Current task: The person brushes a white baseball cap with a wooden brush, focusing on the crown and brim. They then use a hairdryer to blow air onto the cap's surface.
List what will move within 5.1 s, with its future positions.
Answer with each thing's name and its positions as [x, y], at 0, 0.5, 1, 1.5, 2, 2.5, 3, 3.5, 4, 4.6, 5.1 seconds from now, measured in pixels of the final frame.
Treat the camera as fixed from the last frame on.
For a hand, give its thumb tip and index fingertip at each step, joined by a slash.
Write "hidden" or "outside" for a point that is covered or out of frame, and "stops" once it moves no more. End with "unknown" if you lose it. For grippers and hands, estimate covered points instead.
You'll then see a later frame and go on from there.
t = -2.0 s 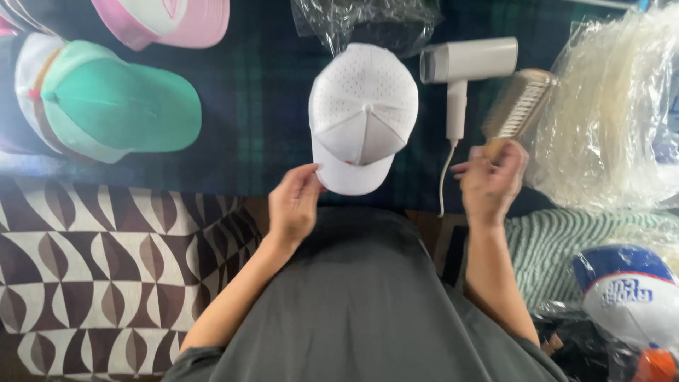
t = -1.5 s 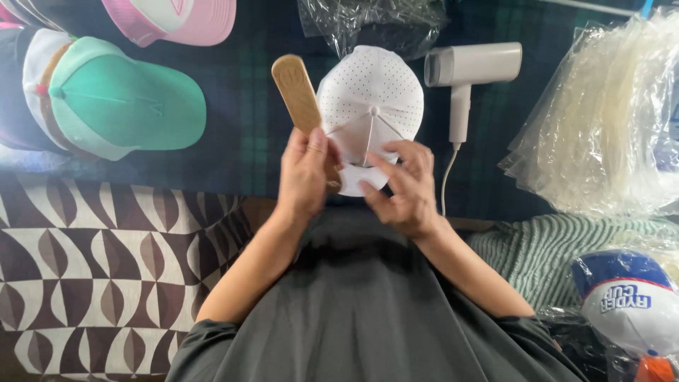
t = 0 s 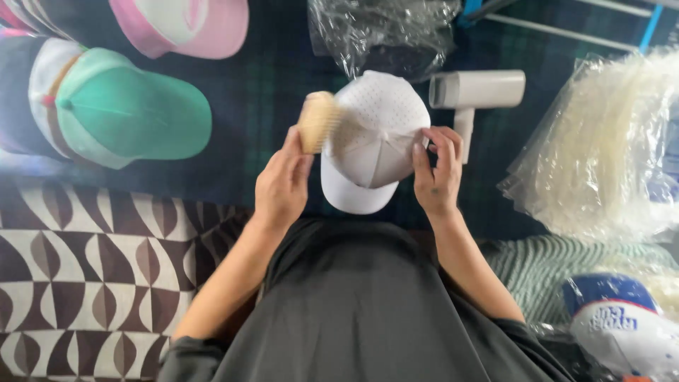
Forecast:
wooden brush: [315, 125] [349, 64] [368, 81] [309, 135] [295, 127] [382, 153] [400, 88] [448, 97] [425, 157] [428, 106] [439, 120]
left hand: [307, 158]/[298, 132] [326, 77]/[326, 53] [342, 92]/[346, 76] [301, 156]/[297, 139] [301, 163]/[291, 148] [352, 178]/[317, 147] [343, 180]/[319, 154] [343, 177]/[319, 151] [343, 175]/[319, 150] [340, 177]/[317, 153] [338, 180]/[316, 155]
right hand: [418, 143]/[426, 129] [420, 145]/[428, 131] [422, 138]/[429, 128] [424, 140]/[432, 128] [364, 188]/[376, 170] [403, 169]/[397, 141] [428, 109]/[423, 96] [460, 123]/[458, 118] [430, 192]/[434, 170] [442, 125]/[437, 123] [456, 137]/[449, 135]

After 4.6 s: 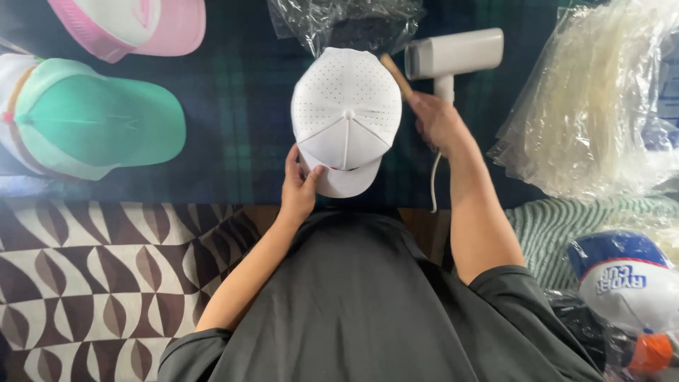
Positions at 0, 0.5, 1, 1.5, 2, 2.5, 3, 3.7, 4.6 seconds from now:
wooden brush: [398, 79] [411, 91] [407, 132] [345, 149] [323, 167] [420, 59] [382, 32] [377, 52] [416, 100]
left hand: [318, 165]/[292, 144] [317, 169]/[292, 147] [320, 165]/[293, 144] [309, 166]/[307, 153] [303, 169]/[306, 160] [305, 169]/[310, 164] stops
right hand: [414, 96]/[410, 95] [430, 107]/[424, 105] [408, 157]/[413, 145] [365, 184]/[369, 163] [349, 196]/[347, 177] [434, 92]/[443, 69] [413, 67]/[416, 39] [405, 50]/[402, 48] [431, 117]/[426, 116]

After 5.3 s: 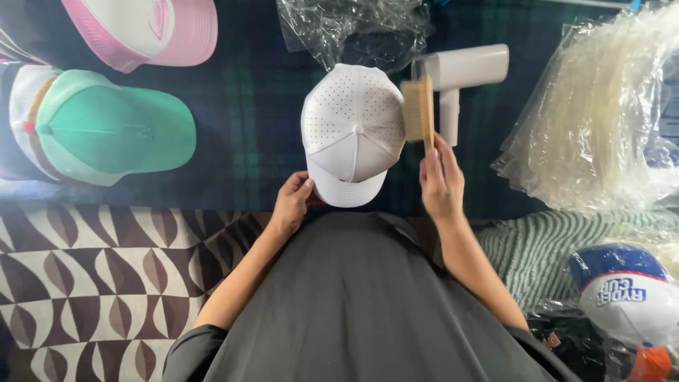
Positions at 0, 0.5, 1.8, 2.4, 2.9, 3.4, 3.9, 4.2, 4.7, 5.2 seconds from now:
wooden brush: [421, 114] [400, 107] [280, 90] [287, 147] [289, 105] [285, 158] [337, 168] [361, 166] [318, 179] [339, 209]
left hand: [311, 179]/[314, 173] [336, 180]/[332, 154] [268, 125]/[260, 98] [286, 178]/[273, 153] [281, 115]/[278, 107] [285, 184]/[275, 165] [335, 200]/[332, 188] [329, 200]/[321, 181] [306, 171]/[316, 171] [311, 175]/[315, 174]
right hand: [422, 146]/[416, 137] [395, 160]/[416, 143] [417, 128]/[413, 123] [418, 132]/[413, 126] [419, 120]/[415, 115] [420, 127]/[413, 119] [336, 215]/[336, 185] [364, 199]/[369, 176] [346, 202]/[354, 202] [355, 222]/[372, 217]

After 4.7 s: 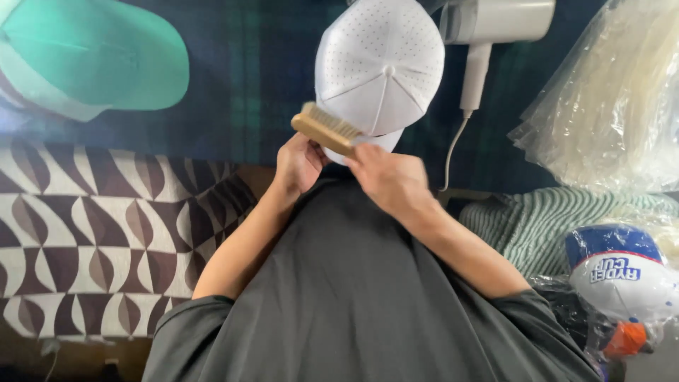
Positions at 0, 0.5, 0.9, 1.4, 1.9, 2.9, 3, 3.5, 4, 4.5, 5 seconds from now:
wooden brush: [329, 133] [347, 169] [404, 161] [378, 121] [435, 140] [345, 154] [351, 168] [372, 178] [379, 164] [401, 144] [474, 116]
left hand: [311, 127]/[321, 127] [316, 132]/[320, 131] [315, 134]/[318, 132] [314, 133]/[320, 133] [313, 133]/[317, 133] [283, 128]/[317, 137] [289, 126]/[319, 135] [314, 139]/[316, 141] stops
right hand: [358, 160]/[367, 160] [363, 185]/[382, 180] [410, 178]/[423, 168] [394, 144]/[410, 143] [434, 163]/[450, 164] [368, 178]/[365, 161] [376, 187]/[370, 169] [390, 191]/[393, 176] [391, 173]/[398, 163] [427, 144]/[429, 137] [480, 139]/[492, 126]

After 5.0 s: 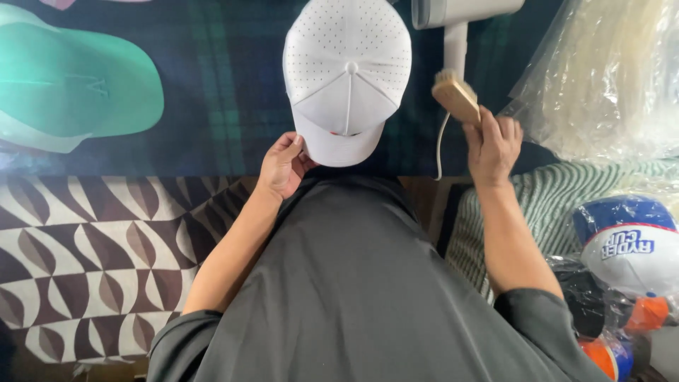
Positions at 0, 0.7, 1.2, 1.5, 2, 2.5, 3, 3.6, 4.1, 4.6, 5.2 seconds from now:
wooden brush: [458, 100] [456, 76] [400, 84] [452, 49] outside [413, 37] [426, 69] [389, 17] [364, 37] [362, 33] outside
left hand: [299, 138]/[301, 141] [302, 137]/[305, 140] [304, 138]/[308, 140] [303, 135]/[305, 137] [301, 140]/[304, 142] [301, 138]/[306, 139] [343, 153]/[338, 125] [353, 27]/outside [329, 55]/[339, 8] [329, 51]/[333, 9] [313, 4]/outside
right hand: [467, 123]/[478, 109] [457, 118]/[453, 117] [418, 118]/[411, 112] [458, 85]/[438, 96] [432, 15]/[429, 54] [433, 58]/[433, 74] [414, 125]/[428, 112] [445, 74]/[441, 70] [436, 70]/[431, 67] [421, 74]/[415, 72] [419, 69]/[418, 67]

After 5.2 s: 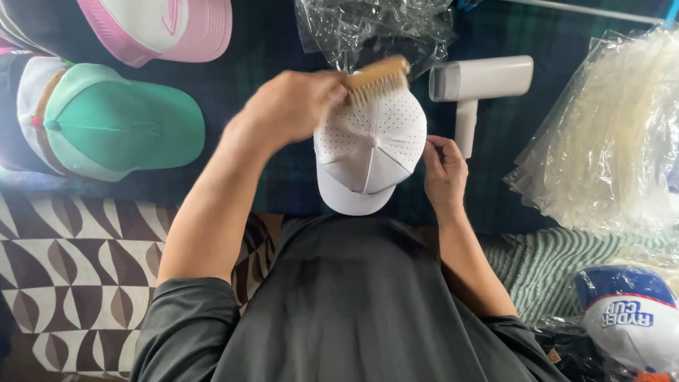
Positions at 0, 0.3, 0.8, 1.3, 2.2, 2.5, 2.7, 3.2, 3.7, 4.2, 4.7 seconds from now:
wooden brush: [372, 80] [329, 81] [314, 89] [299, 137] [349, 139] [327, 74] [297, 90] [305, 151] [324, 123] [311, 89] [301, 101]
left hand: [342, 95]/[347, 86] [304, 110]/[298, 83] [294, 95]/[294, 99] [290, 158]/[286, 148] [324, 167]/[323, 149] [309, 82]/[309, 98] [282, 111]/[275, 102] [302, 176]/[302, 160] [306, 155]/[300, 127] [295, 96]/[292, 94] [286, 132]/[281, 108]
right hand: [428, 143]/[427, 139] [428, 146]/[426, 141] [430, 141]/[429, 136] [420, 148]/[433, 121] [417, 153]/[428, 123] [421, 147]/[429, 124] [423, 147]/[428, 122] [424, 148]/[431, 123] stops

